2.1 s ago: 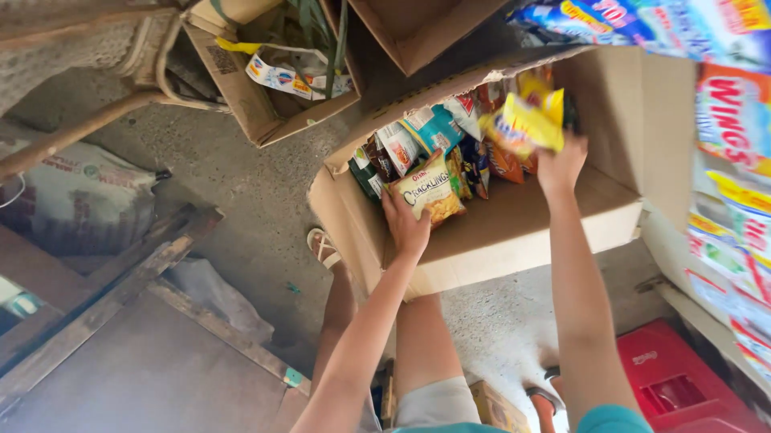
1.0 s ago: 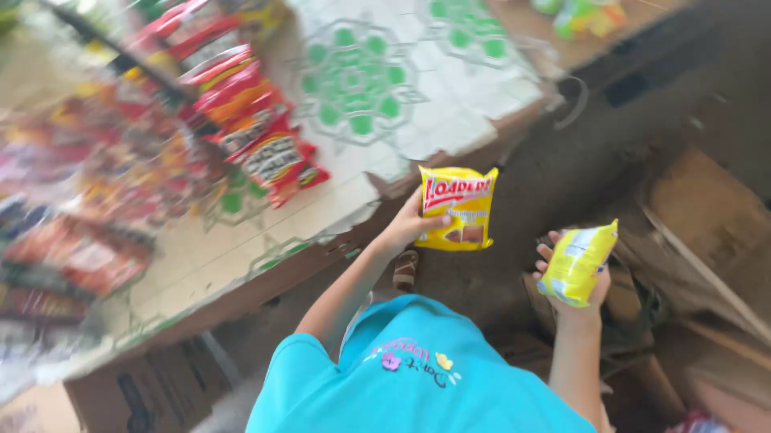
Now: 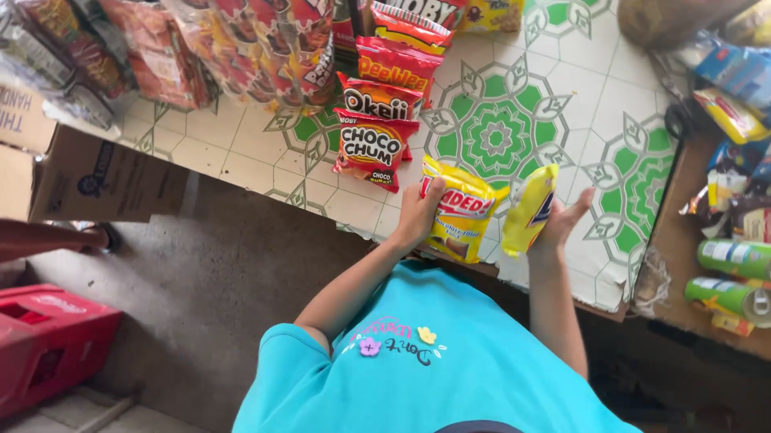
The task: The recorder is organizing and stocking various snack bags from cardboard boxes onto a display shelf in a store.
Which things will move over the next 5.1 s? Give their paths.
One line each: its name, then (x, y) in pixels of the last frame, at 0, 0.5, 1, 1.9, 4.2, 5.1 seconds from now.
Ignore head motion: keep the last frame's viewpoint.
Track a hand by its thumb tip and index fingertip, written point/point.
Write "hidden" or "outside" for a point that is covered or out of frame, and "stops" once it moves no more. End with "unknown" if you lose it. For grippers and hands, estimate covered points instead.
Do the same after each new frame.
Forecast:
yellow Loaded bag with red lettering: (460, 210) (450, 190) (472, 138) (478, 34) (484, 31) (484, 31)
yellow Loaded bag with dark lettering: (530, 209) (506, 27) outside stops
red Choco Chum bag: (372, 149) (372, 149) (372, 149) (375, 140) (378, 140) (380, 136)
left hand: (439, 180)/(451, 194) (416, 165)/(426, 188) (439, 121)/(454, 136) (404, 163)/(343, 147) (410, 149)/(351, 135) (410, 147)/(353, 134)
right hand: (586, 188)/(531, 183) (514, 14)/(522, 18) (549, 67)/(520, 49) (455, 67)/(531, 22) outside outside

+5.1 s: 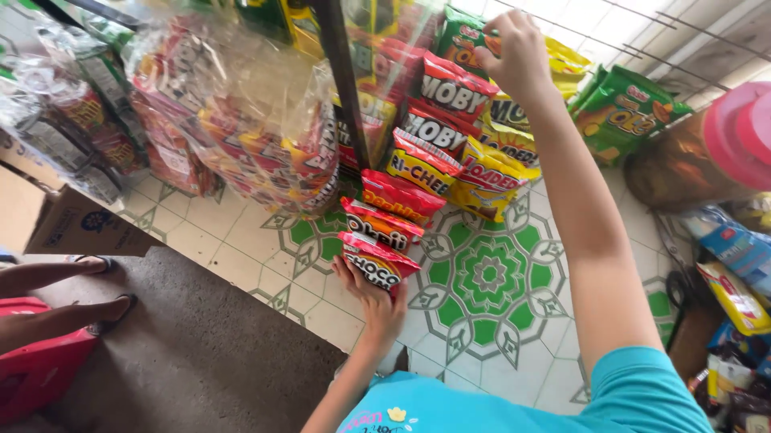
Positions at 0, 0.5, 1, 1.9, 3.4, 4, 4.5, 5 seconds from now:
green Oishi Ole bag: (464, 42) (461, 37) (617, 98) (609, 174) stops
red Moby bag: (436, 132) (436, 132) (436, 132) (436, 132) (462, 67) (478, 80) stops
red and yellow Ri-Chee bag: (423, 168) (423, 168) (423, 168) (423, 168) (423, 168) (432, 151) (449, 92) (443, 103)
red Choco Chum bag: (376, 265) (373, 262) (379, 269) (386, 271) (388, 261) (395, 257) stops
left hand: (405, 279)/(347, 264) (405, 278)/(352, 259) (407, 279)/(352, 260) (411, 279)/(355, 263) (419, 275)/(366, 254) (423, 271)/(370, 248) stops
right hand: (488, 50)/(495, 37) (469, 42)/(474, 36) (717, 62)/(733, 44) (544, 125)/(565, 99) (484, 63)/(496, 35) (434, 139)/(455, 117) (457, 94)/(465, 43) (447, 73)/(461, 36)

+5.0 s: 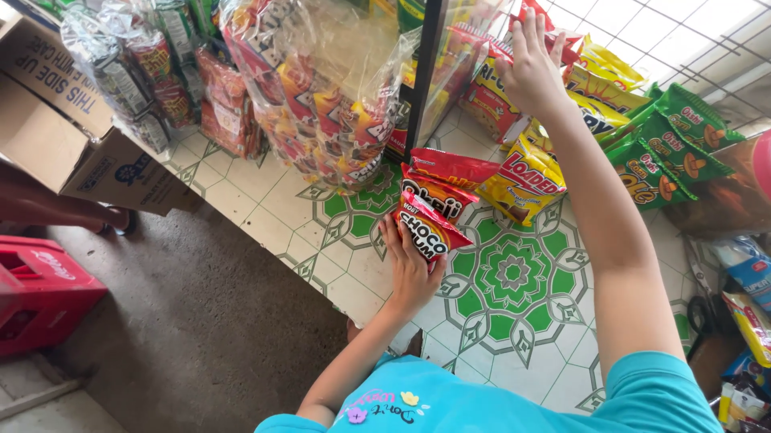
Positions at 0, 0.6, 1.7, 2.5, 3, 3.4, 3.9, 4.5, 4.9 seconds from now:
red and yellow Ri-Chee bag: (494, 87) (515, 84) (515, 84) (515, 84) (515, 84) hidden hidden hidden hidden
red PeeWee bag: (452, 170) (492, 112) (502, 106) (502, 106) (502, 106) (502, 106) hidden hidden hidden
orange-red Okeji bag: (436, 198) (436, 198) (472, 140) (484, 133) stops
red Choco Chum bag: (428, 230) (430, 224) (442, 186) (456, 162) (452, 169) stops
left hand: (443, 252)/(398, 222) (444, 240)/(399, 205) (473, 212)/(426, 179) (494, 177)/(476, 143) (482, 204)/(477, 162) (453, 236)/(456, 186) outside outside outside
right hand: (495, 65)/(514, 30) (498, 108)/(513, 94) (474, 124)/(491, 97) (472, 210)/(493, 179) (500, 237)/(505, 233) (496, 226)/(523, 218) outside outside outside

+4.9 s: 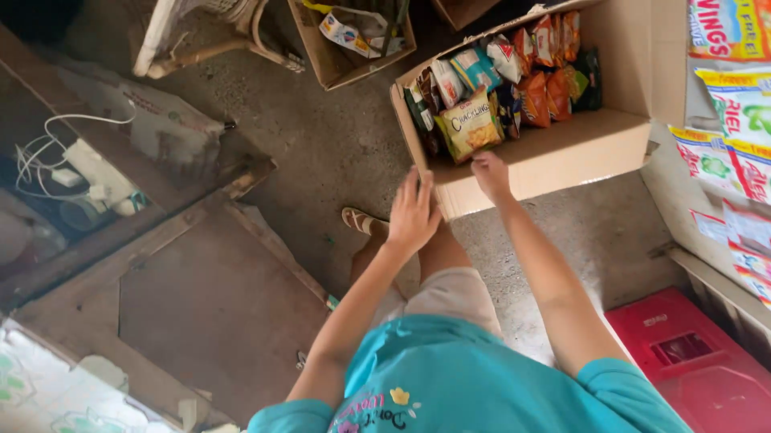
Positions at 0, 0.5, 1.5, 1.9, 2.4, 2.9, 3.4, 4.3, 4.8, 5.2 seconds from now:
cream Oishi Cracklings bag: (470, 125) (457, 126) (387, 234) (212, 382) outside outside outside outside outside outside
lime green Onion Rings bag: hidden hidden (311, 265) outside outside outside outside outside outside outside
left hand: (439, 206)/(424, 170) (463, 127)/(446, 135) (336, 252)/(336, 222) (176, 431)/(180, 391) outside outside outside outside outside outside
right hand: (472, 164)/(475, 157) (470, 115)/(489, 113) (394, 252)/(376, 204) (214, 399)/(193, 354) outside outside outside outside outside outside

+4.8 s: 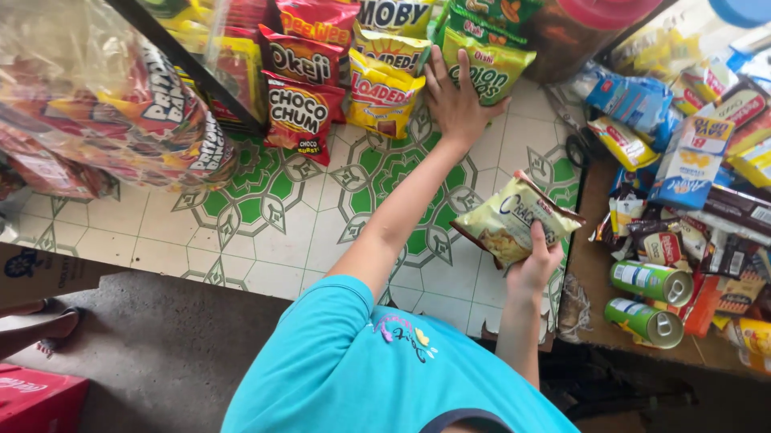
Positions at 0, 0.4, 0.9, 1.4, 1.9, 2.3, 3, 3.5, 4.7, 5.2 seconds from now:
cream Oishi Cracklings bag: (516, 221) (522, 199) (486, 184) (393, 134) (376, 116) (426, 120) (539, 101) (552, 82) (529, 105) hidden
lime green Onion Rings bag: (482, 72) (498, 82) (460, 97) (460, 97) (460, 97) (460, 97) (460, 97) (472, 78) (467, 88) (467, 88)
left hand: (510, 103)/(463, 53) (509, 97)/(491, 60) (466, 156)/(455, 119) (346, 126)/(326, 99) (355, 134)/(293, 129) (335, 136)/(286, 132) (471, 172)/(466, 129) (485, 165)/(487, 117) (440, 232)/(445, 204) (399, 381)/(423, 374)
right hand: (540, 227)/(546, 215) (540, 201)/(546, 193) (493, 184)/(503, 175) (388, 177)/(397, 158) (379, 153)/(395, 140) (425, 151)/(436, 138) (545, 134)/(556, 133) (557, 112)/(567, 109) (520, 207)/(534, 189) (430, 407)/(438, 398)

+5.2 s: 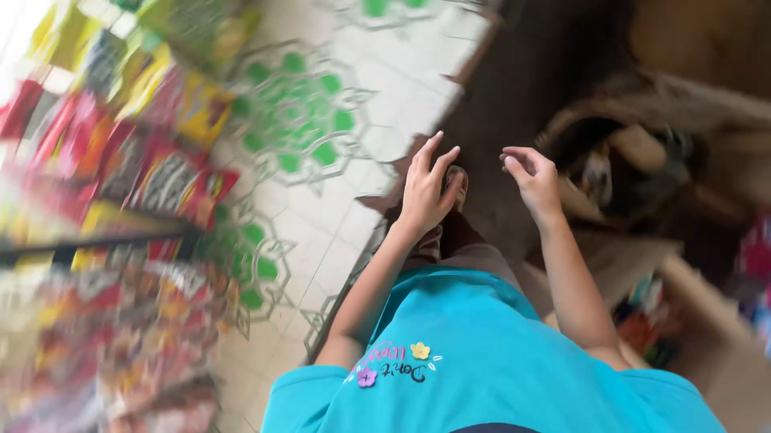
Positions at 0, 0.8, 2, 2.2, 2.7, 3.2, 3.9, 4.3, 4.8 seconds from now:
bright green Oishi Bogyman bag: hidden (659, 305) (667, 337) (662, 329) (660, 317) (730, 353) (445, 232) (372, 191) (368, 111)
dark green Chicharron bag: hidden (656, 351) (656, 351) (661, 347) (652, 350) (761, 366) (430, 185) (341, 164) (274, 107)
left hand: (457, 177)/(455, 149) (562, 315)/(571, 296) (649, 340)/(667, 317) (652, 339)/(658, 309) (661, 321)/(648, 307) (719, 348)/(730, 335) (452, 254)/(419, 211) (388, 214)/(341, 189) (305, 130)/(276, 130)
right hand: (507, 159)/(504, 150) (592, 320)/(590, 317) (667, 347)/(640, 324) (656, 344)/(660, 354) (649, 352)/(642, 362) (749, 365)/(732, 350) (463, 240)/(462, 178) (390, 205)/(364, 143) (356, 85)/(348, 53)

